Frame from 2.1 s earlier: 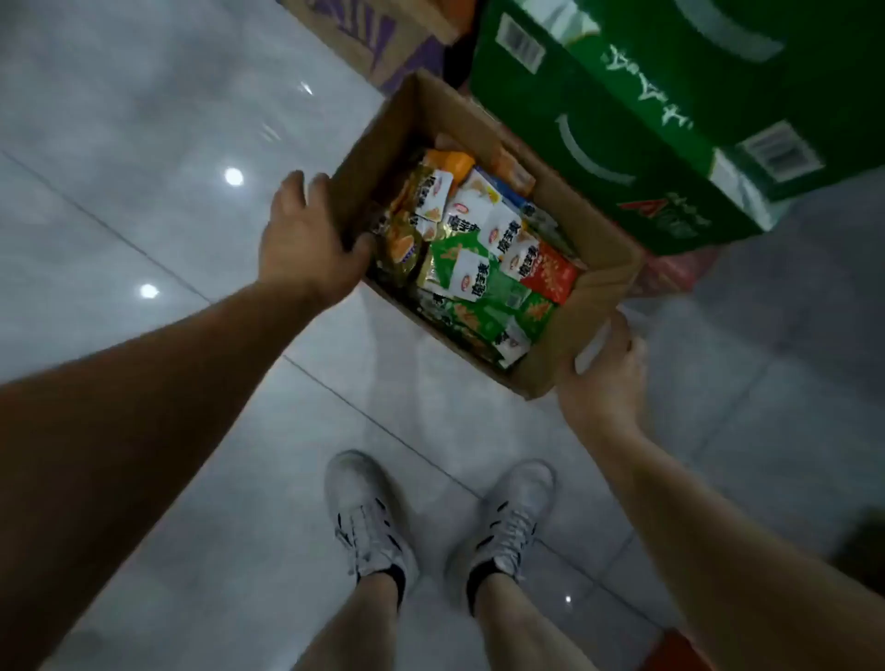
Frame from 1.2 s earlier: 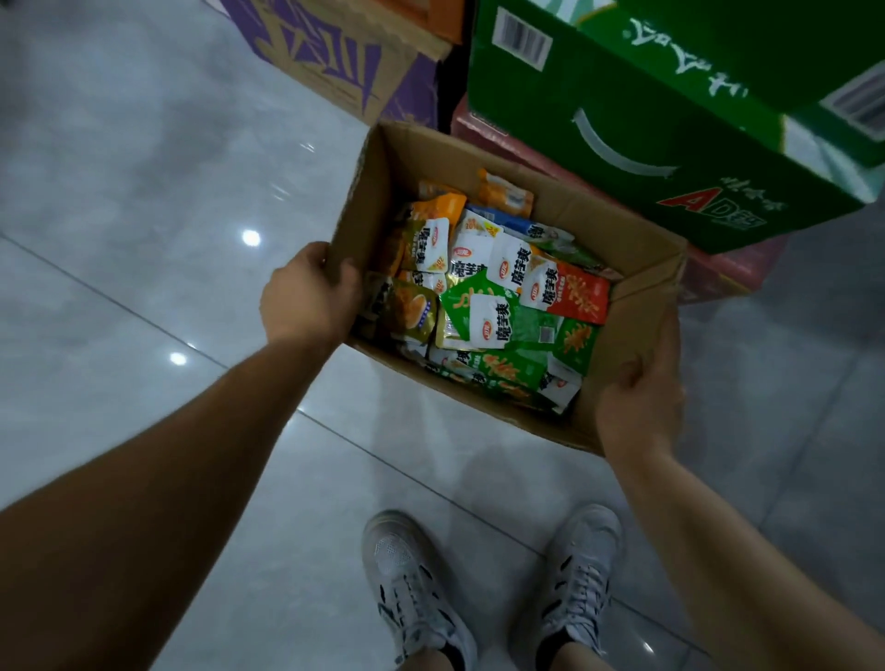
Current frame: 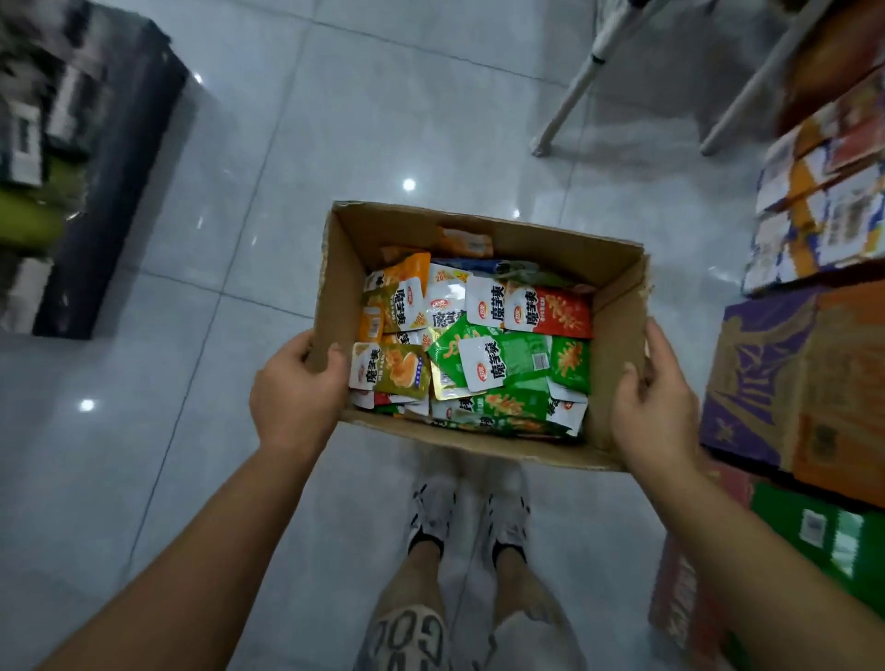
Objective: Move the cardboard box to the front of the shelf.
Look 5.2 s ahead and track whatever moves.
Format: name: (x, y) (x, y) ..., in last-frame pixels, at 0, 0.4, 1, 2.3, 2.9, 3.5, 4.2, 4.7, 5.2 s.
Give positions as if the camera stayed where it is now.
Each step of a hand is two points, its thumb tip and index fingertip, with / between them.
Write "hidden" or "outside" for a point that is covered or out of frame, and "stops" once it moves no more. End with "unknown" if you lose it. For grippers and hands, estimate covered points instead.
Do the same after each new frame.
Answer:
open cardboard box: (480, 336) (313, 383) outside outside outside outside outside outside outside
left hand: (333, 340)/(328, 329) (184, 471)/(184, 458) outside outside outside outside outside outside outside
right hand: (631, 365)/(651, 318) (448, 327)/(436, 278) outside outside outside outside outside outside outside

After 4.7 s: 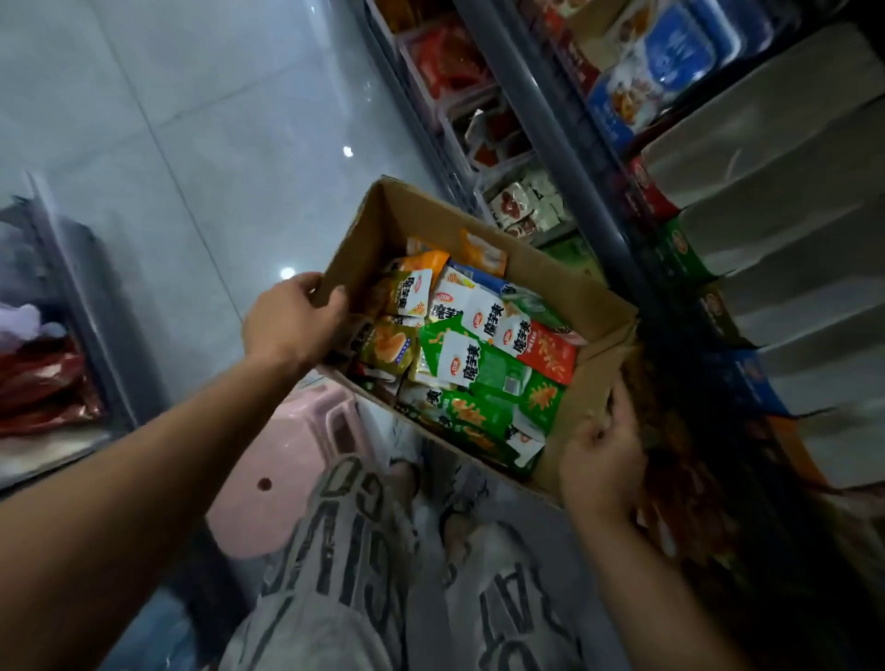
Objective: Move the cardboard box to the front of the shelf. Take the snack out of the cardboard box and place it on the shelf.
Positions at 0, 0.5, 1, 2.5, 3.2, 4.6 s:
open cardboard box: (470, 342) (466, 296) (434, 346) (441, 345) (449, 343) (449, 343)
red snack packet: (539, 347) (539, 347) (539, 347) (481, 360) (470, 367) (422, 313)
left hand: (343, 286)/(336, 287) (382, 216)/(383, 213) (386, 266)/(385, 268) (408, 291)/(410, 267) (440, 329)/(441, 320) (416, 310)/(425, 304)
right hand: (592, 418)/(619, 380) (540, 400)/(572, 388) (474, 445)/(505, 432) (464, 364)/(473, 361) (470, 359)/(492, 352) (433, 358)/(459, 332)

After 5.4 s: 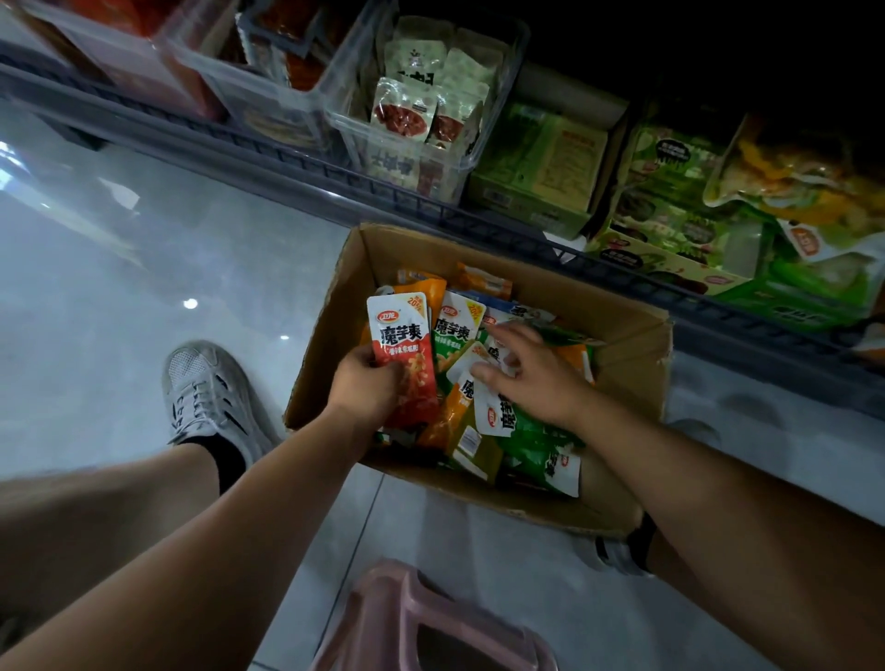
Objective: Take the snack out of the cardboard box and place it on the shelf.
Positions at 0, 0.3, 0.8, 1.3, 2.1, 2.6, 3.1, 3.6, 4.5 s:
red snack packet: (404, 357) (403, 358) (404, 358) (412, 349) (410, 351) (419, 352) (423, 347) (419, 343) (460, 317)
red snack packet: hidden hidden hidden hidden hidden hidden (518, 338) (526, 299) (561, 253)
blue snack packet: hidden hidden hidden (523, 377) (520, 384) (533, 410) (554, 425) stops
left hand: (401, 358)/(399, 345) (400, 360)/(401, 347) (400, 361)/(403, 346) (408, 356)/(406, 342) (405, 345)/(407, 339) (411, 355)/(414, 345) (420, 353)/(419, 343) (416, 348)/(416, 331) (489, 309)/(472, 292)
right hand: (470, 370)/(484, 324) (480, 377)/(493, 319) (506, 391)/(513, 366) (542, 366)/(540, 364) (536, 348)/(548, 337) (501, 378)/(516, 370) (539, 326)/(534, 323) (563, 273)/(556, 277) (596, 260)/(630, 233)

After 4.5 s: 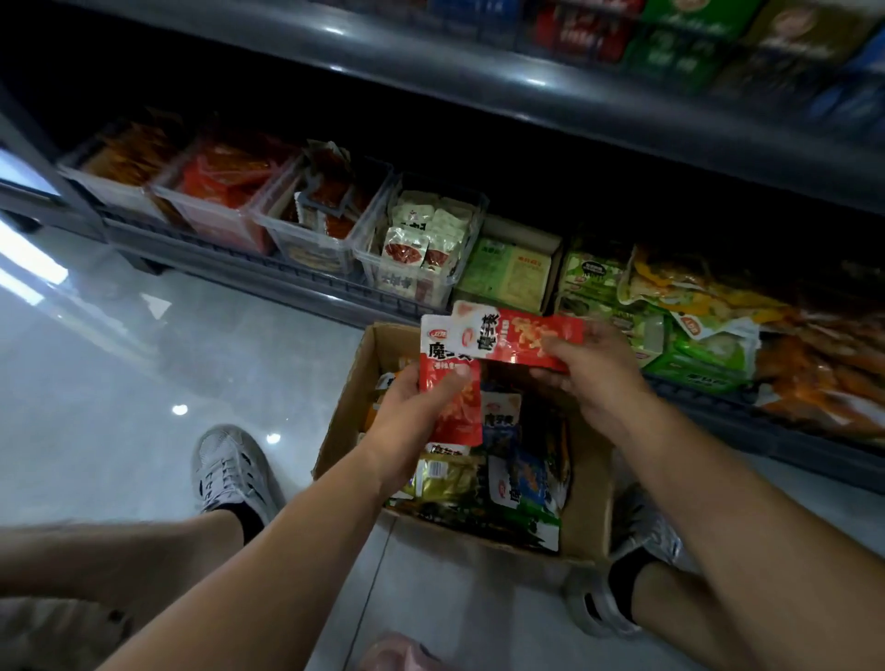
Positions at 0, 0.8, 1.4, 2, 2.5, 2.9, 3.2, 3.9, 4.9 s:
red snack packet: (451, 380) (612, 225) outside outside outside outside outside outside outside
red snack packet: (517, 336) (622, 208) outside outside outside outside outside outside outside
left hand: (470, 371)/(458, 365) (615, 204)/(606, 195) outside outside outside outside outside outside (497, 47)/(477, 51)
right hand: (540, 339)/(562, 322) (654, 206)/(648, 190) outside outside outside outside outside outside (617, 132)/(619, 113)

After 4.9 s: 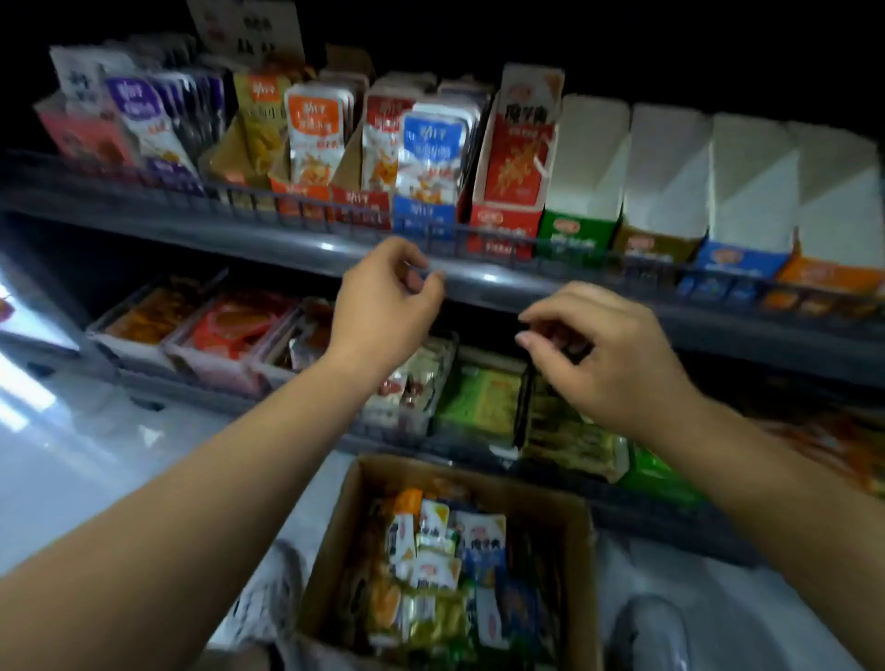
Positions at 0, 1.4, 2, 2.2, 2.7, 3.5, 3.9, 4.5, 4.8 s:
blue snack packet: (519, 609) (493, 635) (505, 631) (514, 599) (523, 563) (606, 518) (579, 475) (582, 437) (583, 435)
bunch of green snack packets: hidden (436, 602) (445, 594) (449, 564) (455, 507) (408, 406) (488, 483) (497, 450) (507, 460)
green snack packet: hidden hidden hidden hidden (497, 592) (556, 482) (532, 444) (527, 413) (528, 430)
left hand: (436, 272)/(423, 274) (437, 633)/(420, 585) (434, 604)/(417, 581) (436, 562)/(419, 537) (463, 498)/(458, 506) (414, 408)/(412, 397) (490, 420)/(537, 444) (540, 444)/(534, 413) (540, 438)/(539, 413)
right hand: (523, 336)/(525, 320) outside/(486, 590) (476, 638)/(479, 625) (478, 582)/(483, 566) (478, 533)/(486, 513) (558, 441)/(557, 444) (534, 400)/(541, 399) (551, 382)/(589, 344) (579, 359)/(592, 368)

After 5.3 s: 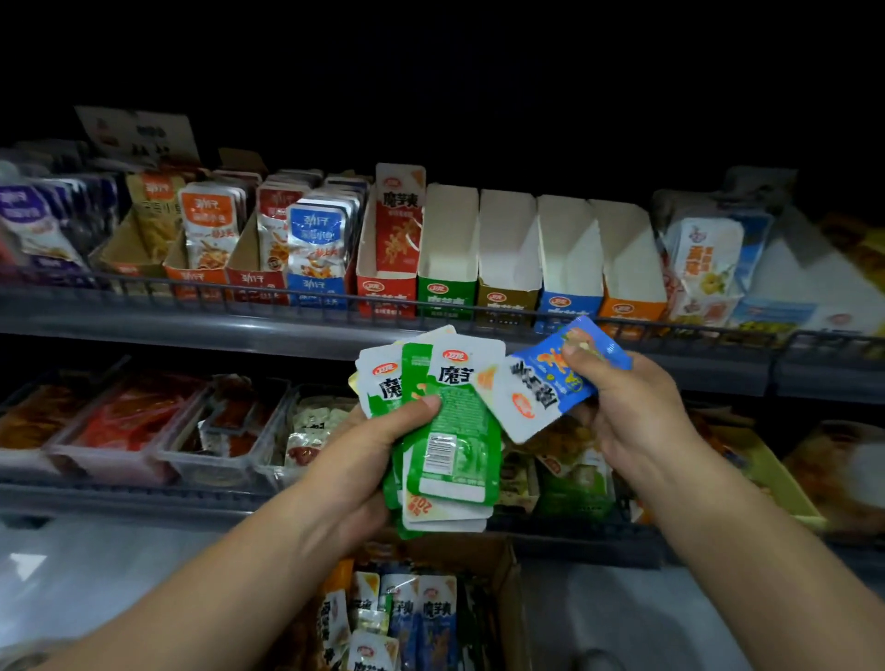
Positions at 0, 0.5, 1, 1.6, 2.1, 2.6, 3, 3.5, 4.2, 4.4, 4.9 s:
blue snack packet: (550, 378) (543, 339) (608, 250) (591, 210) (573, 239) (565, 234) (558, 225) (559, 228) (556, 219) stops
bunch of green snack packets: (422, 432) (472, 404) (470, 394) (468, 389) (472, 393) (474, 383) (472, 378) (471, 377) (473, 391) (475, 386) (456, 391)
green snack packet: (460, 418) (507, 386) (507, 383) (505, 383) (507, 386) (507, 375) (506, 370) (505, 371) (514, 378) (555, 344) (538, 353)
left hand: (442, 411)/(447, 394) (493, 373)/(490, 355) (490, 372)/(486, 351) (488, 371)/(483, 353) (492, 375)/(483, 355) (492, 361)/(487, 345) (491, 357)/(485, 341) (490, 359)/(483, 340) (493, 367)/(487, 349) (489, 363)/(479, 350) (472, 369)/(466, 354)
right hand: (562, 349)/(568, 349) (568, 345)/(579, 333) (609, 244)/(602, 240) (597, 218)/(612, 183) (579, 223)/(580, 193) (586, 198)/(582, 186) (584, 187)/(577, 180) (574, 192)/(574, 173) (522, 341)/(536, 325) (564, 308)/(555, 295) (542, 291)/(536, 292)

